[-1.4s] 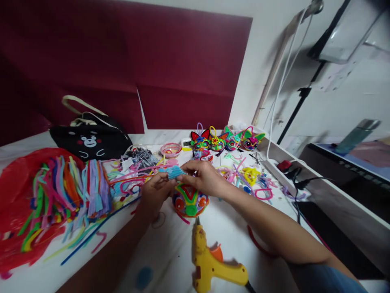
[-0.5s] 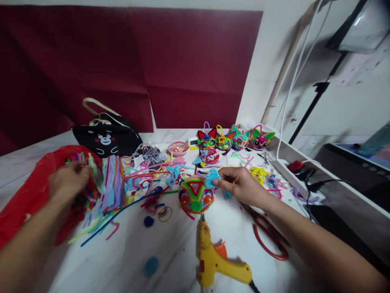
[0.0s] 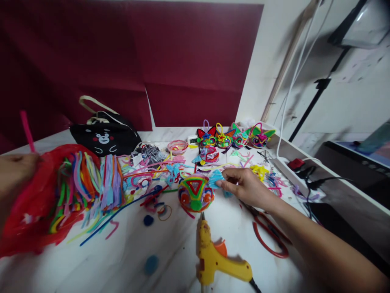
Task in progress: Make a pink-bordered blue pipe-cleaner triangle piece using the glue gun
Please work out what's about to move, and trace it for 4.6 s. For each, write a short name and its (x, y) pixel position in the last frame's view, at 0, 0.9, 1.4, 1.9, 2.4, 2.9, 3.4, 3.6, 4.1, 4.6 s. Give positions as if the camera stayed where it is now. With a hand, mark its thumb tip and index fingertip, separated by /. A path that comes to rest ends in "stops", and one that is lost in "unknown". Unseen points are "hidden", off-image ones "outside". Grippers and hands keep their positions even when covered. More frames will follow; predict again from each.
light blue pipe-cleaner triangle: (216, 177) (183, 148) (193, 157) (197, 164) (180, 147) (180, 147) (178, 148) (173, 144) (170, 144) (173, 149)
long pink pipe cleaner: hidden (165, 173) (171, 183) (185, 171) (226, 134) (238, 127) (245, 113) (209, 166) (208, 178) (206, 175)
right hand: (217, 183)/(228, 189) (179, 150)/(190, 156) (195, 132)/(192, 145) (186, 145)/(195, 156) (242, 111)/(239, 125) (249, 112)/(250, 125) (230, 119)/(225, 123) (197, 150)/(201, 160) (190, 159)/(190, 163) (188, 156)/(185, 156)

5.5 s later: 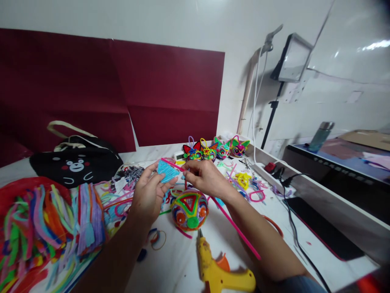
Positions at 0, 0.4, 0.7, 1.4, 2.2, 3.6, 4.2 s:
light blue pipe-cleaner triangle: (167, 171) (165, 172) (166, 172) (167, 173) (167, 171) (183, 175) (181, 174)
long pink pipe cleaner: (213, 199) (215, 202) (216, 203) (208, 199) (270, 135) (212, 141) (212, 142)
left hand: (167, 173)/(161, 163) (167, 169)/(163, 164) (168, 168)/(166, 164) (171, 170)/(164, 165) (178, 175)/(171, 164) (179, 176)/(175, 171) (176, 174)/(171, 171)
right hand: (186, 174)/(181, 177) (185, 175)/(181, 178) (183, 176)/(182, 181) (181, 174)/(184, 182) (201, 151)/(201, 151) (190, 155)/(194, 155) (190, 154)/(194, 155)

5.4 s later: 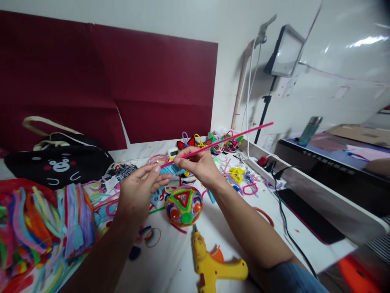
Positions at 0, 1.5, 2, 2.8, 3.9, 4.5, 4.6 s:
light blue pipe-cleaner triangle: (171, 169) (168, 175) (163, 173) (176, 182) (170, 176) (163, 173) (163, 173)
long pink pipe cleaner: (214, 144) (206, 149) (194, 155) (223, 156) (215, 183) stops
left hand: (164, 168)/(160, 167) (165, 170)/(160, 169) (158, 168)/(155, 165) (171, 176)/(169, 172) (165, 171)/(162, 167) (158, 168)/(153, 164) (158, 168)/(153, 163)
right hand: (173, 161)/(177, 161) (171, 163)/(176, 161) (179, 159)/(178, 161) (207, 154)/(205, 158) (227, 289)/(215, 254) (228, 285)/(215, 263) (236, 290)/(220, 270)

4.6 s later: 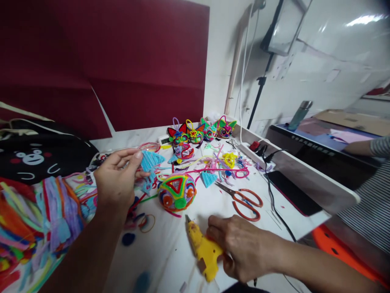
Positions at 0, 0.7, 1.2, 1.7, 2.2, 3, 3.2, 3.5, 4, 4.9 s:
light blue pipe-cleaner triangle: (151, 160) (157, 159) (161, 160) (170, 163) (177, 165) (180, 165) (180, 165) (180, 165) (178, 165) (177, 164)
yellow hot glue gun: (206, 249) (223, 176) (203, 178) (199, 193) (206, 198) (207, 198) (207, 198) (207, 198) (207, 196) (208, 195)
left hand: (144, 155)/(138, 151) (153, 159)/(147, 156) (154, 161)/(151, 159) (164, 166)/(161, 164) (171, 170)/(166, 167) (173, 171)/(169, 170) (173, 173)/(169, 171) (172, 173)/(168, 171) stops
right hand: (227, 263)/(212, 248) (229, 209)/(222, 179) (199, 197)/(196, 193) (196, 211)/(194, 195) (198, 215)/(197, 198) (203, 213)/(199, 199) (202, 211)/(199, 200) (202, 211)/(200, 202) (204, 206)/(201, 198) (203, 207)/(201, 198)

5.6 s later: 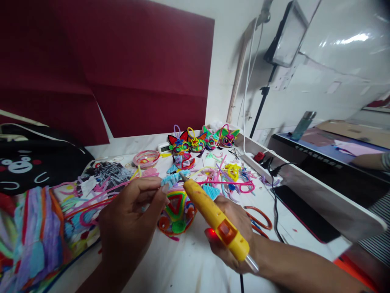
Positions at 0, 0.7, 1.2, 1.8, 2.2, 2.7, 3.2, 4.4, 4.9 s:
light blue pipe-cleaner triangle: (174, 178) (171, 176) (173, 179) (175, 179) (180, 180) (179, 180) (175, 178) (170, 176) (123, 160)
yellow hot glue gun: (218, 221) (220, 210) (220, 217) (219, 220) (215, 233) (218, 231) (222, 222) (223, 210) (182, 266)
left hand: (166, 188)/(158, 186) (162, 185)/(154, 184) (165, 188)/(157, 187) (169, 188)/(161, 187) (171, 191)/(168, 188) (170, 191)/(166, 189) (167, 189)/(158, 187) (162, 187)/(151, 185) (116, 172)/(102, 170)
right hand: (210, 233)/(209, 221) (213, 222)/(212, 220) (212, 231)/(210, 221) (212, 233)/(210, 225) (207, 247)/(207, 232) (210, 244)/(209, 231) (212, 235)/(213, 228) (213, 221)/(213, 220) (191, 279)/(190, 253)

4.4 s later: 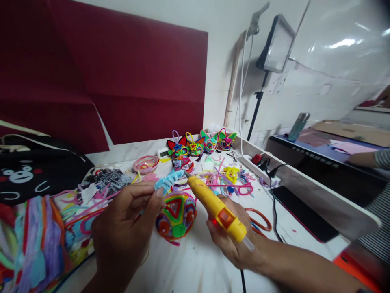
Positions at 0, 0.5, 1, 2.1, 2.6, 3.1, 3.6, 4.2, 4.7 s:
light blue pipe-cleaner triangle: (169, 181) (124, 167) (121, 168) (154, 177) (161, 183) (162, 185) (161, 186) (159, 188) (157, 189)
long pink pipe cleaner: (211, 186) (211, 186) (211, 186) (203, 152) (197, 171) (188, 180) (190, 181) (187, 181) (186, 184)
yellow hot glue gun: (218, 210) (181, 264) outside outside stops
left hand: (162, 191)/(151, 190) (118, 179)/(105, 177) (113, 182)/(98, 180) (148, 183)/(138, 185) (153, 188)/(147, 188) (154, 189)/(147, 187) (152, 188)/(149, 170) (152, 188)/(150, 177) (152, 188)/(147, 176)
right hand: (211, 223)/(211, 221) (191, 280)/(189, 255) outside/(183, 286) (193, 154)/(194, 156) (185, 173)/(173, 172) (185, 177)/(171, 177) (183, 179)/(170, 180) (182, 183)/(168, 179) (172, 188)/(165, 181)

